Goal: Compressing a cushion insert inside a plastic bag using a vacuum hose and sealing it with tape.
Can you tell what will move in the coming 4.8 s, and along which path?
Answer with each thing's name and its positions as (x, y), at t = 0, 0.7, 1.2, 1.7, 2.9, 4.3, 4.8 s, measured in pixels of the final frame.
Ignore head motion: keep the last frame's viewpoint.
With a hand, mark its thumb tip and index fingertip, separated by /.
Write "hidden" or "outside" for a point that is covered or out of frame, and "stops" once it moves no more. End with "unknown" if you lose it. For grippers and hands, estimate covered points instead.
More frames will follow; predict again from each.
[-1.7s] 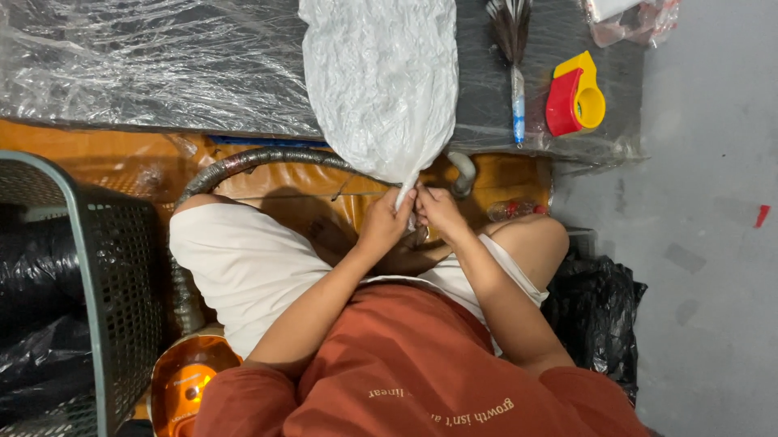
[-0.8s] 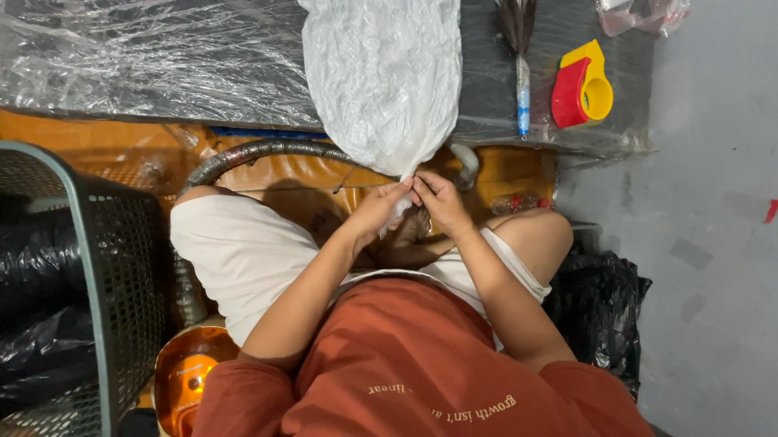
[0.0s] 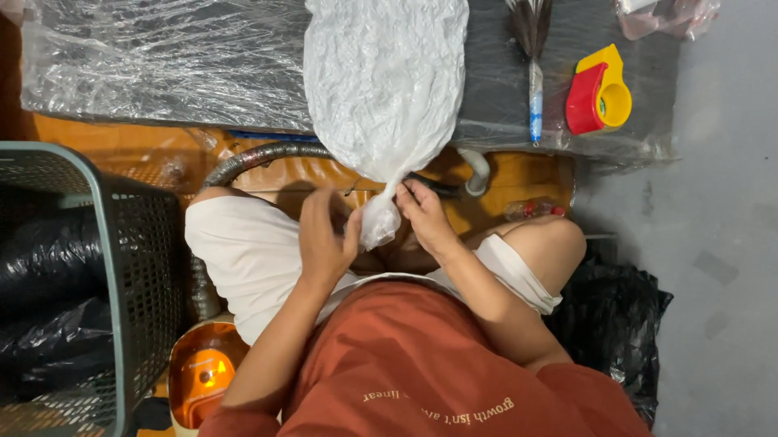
white cushion insert in plastic bag: (385, 83) (394, 55) (400, 22) (395, 19) outside (388, 47) (390, 29)
left hand: (357, 211)/(339, 189) (399, 182)/(422, 147) (399, 159)/(417, 130) (396, 148)/(408, 109) (396, 114)/(394, 26) (404, 155)/(382, 108) (413, 128)/(380, 81)
right hand: (397, 186)/(392, 189) (408, 164)/(406, 166) (410, 162)/(405, 168) (403, 166)/(405, 130) (399, 76)/(407, 54) (426, 154)/(410, 86) (416, 141)/(401, 74)

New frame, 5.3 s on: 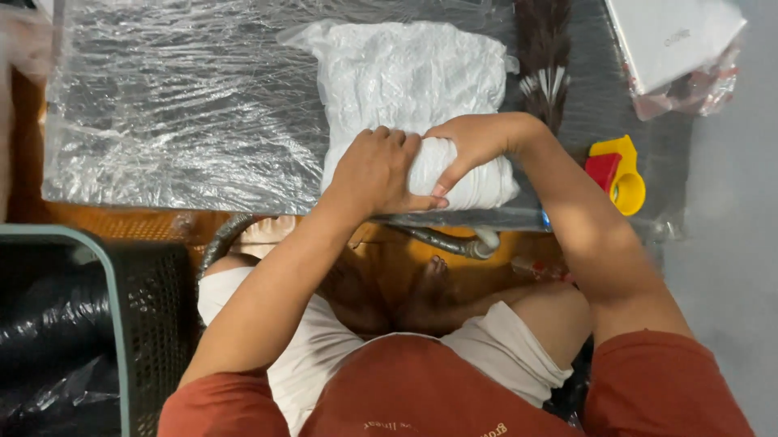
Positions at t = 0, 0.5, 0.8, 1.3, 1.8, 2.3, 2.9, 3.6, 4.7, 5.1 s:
white cushion insert in plastic bag: (416, 117) (416, 114) (417, 110) (422, 130) (424, 201) (431, 215) (423, 174) (434, 143) (408, 136) (404, 145)
left hand: (436, 204)/(409, 143) (443, 170)/(410, 132) (438, 171)/(409, 130) (444, 191)/(417, 142) (448, 261)/(416, 212) (454, 245)/(421, 197) (439, 150)/(410, 141) (440, 74)/(410, 95) (597, 311)/(621, 290) (597, 429)/(622, 399)
right hand: (443, 201)/(429, 155) (445, 156)/(431, 149) (440, 151)/(432, 141) (438, 220)/(443, 132) (437, 280)/(452, 208) (450, 289)/(447, 204) (442, 162)/(434, 130) (446, 58)/(443, 81) (447, 75)/(442, 76) (449, 94)/(455, 106)

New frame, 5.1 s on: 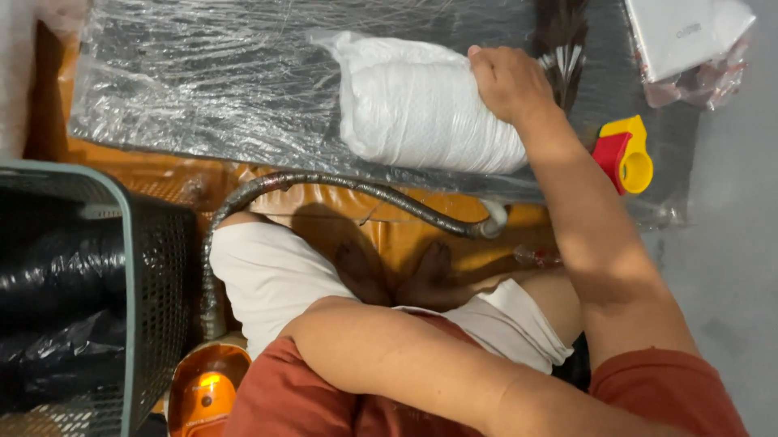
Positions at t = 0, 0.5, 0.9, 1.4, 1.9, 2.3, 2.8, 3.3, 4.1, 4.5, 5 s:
white cushion insert in plastic bag: (428, 107) (424, 114) (428, 111) (437, 114) (436, 126) (439, 154) (451, 178) (459, 124) (467, 121) (463, 120) (454, 131)
red and yellow tape dispenser: (622, 157) (622, 157) (622, 157) (622, 157) (622, 157) (622, 157) (622, 157) (622, 157) (622, 157) (624, 162) (623, 178)
left hand: (614, 304)/(638, 277) outside (504, 166)/(512, 31) (457, 151)/(434, 68) (448, 161)/(435, 101) (447, 212)/(446, 124) (444, 246)/(456, 140) (448, 185)/(458, 109) (441, 179)/(470, 112) (442, 181)/(465, 118) (443, 179)/(463, 125)
right hand: (475, 56)/(478, 73) (480, 72)/(484, 88) (539, 108)/(499, 48) (477, 83)/(468, 82) (449, 168)/(458, 70) (454, 221)/(458, 117) (455, 242)/(471, 158) (455, 182)/(481, 121) (538, 173)/(581, 137) (590, 181)/(624, 172) (626, 205)/(631, 209)

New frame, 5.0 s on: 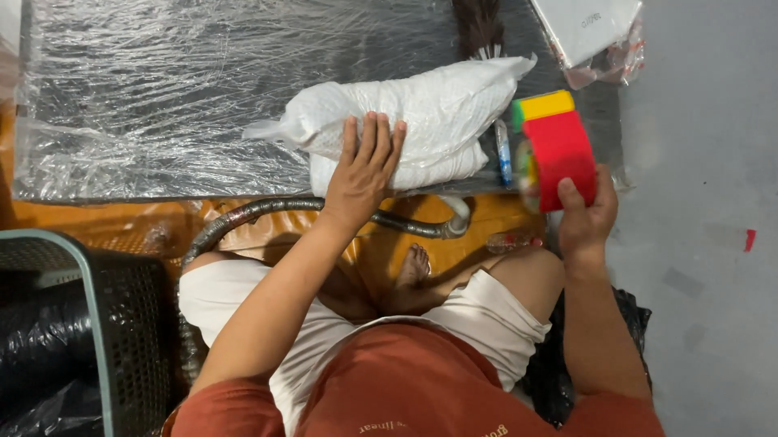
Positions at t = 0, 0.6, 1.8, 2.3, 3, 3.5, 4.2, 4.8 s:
red and yellow tape dispenser: (553, 152) (440, 118) (430, 154) (435, 249) (419, 232) (403, 249) (563, 148) (568, 143)
left hand: (394, 179)/(401, 124) (394, 166)/(403, 123) (394, 181)/(389, 111) (395, 176)/(386, 103) (405, 180)/(384, 104) (409, 178)/(384, 109) (408, 180)/(383, 107) (411, 185)/(386, 110)
right hand: (560, 176)/(565, 178) (448, 113)/(443, 127) (417, 171)/(415, 184) (443, 272)/(434, 264) (426, 242)/(418, 241) (412, 237)/(404, 249) (538, 163)/(559, 170) (513, 125)/(550, 87)

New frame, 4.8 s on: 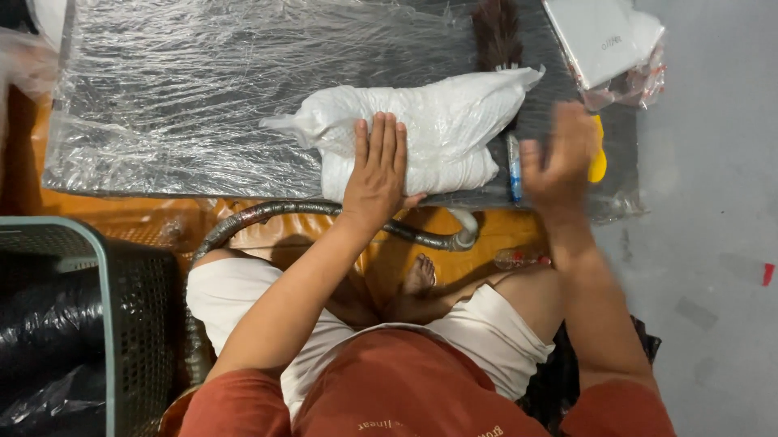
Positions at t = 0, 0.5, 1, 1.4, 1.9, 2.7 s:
white cushion insert in plastic bag: (407, 134) (408, 128) (411, 133) (413, 134) (430, 134) (428, 132)
left hand: (421, 197)/(400, 124) (422, 192)/(403, 118) (429, 186)/(400, 104) (424, 194)/(403, 105) (420, 200)/(414, 115) (393, 177)/(363, 140)
right hand: (523, 143)/(560, 108) (396, 117)/(408, 84) (415, 198)/(432, 140) (417, 192)/(431, 142) (428, 217)/(453, 185) (588, 382)/(599, 385)

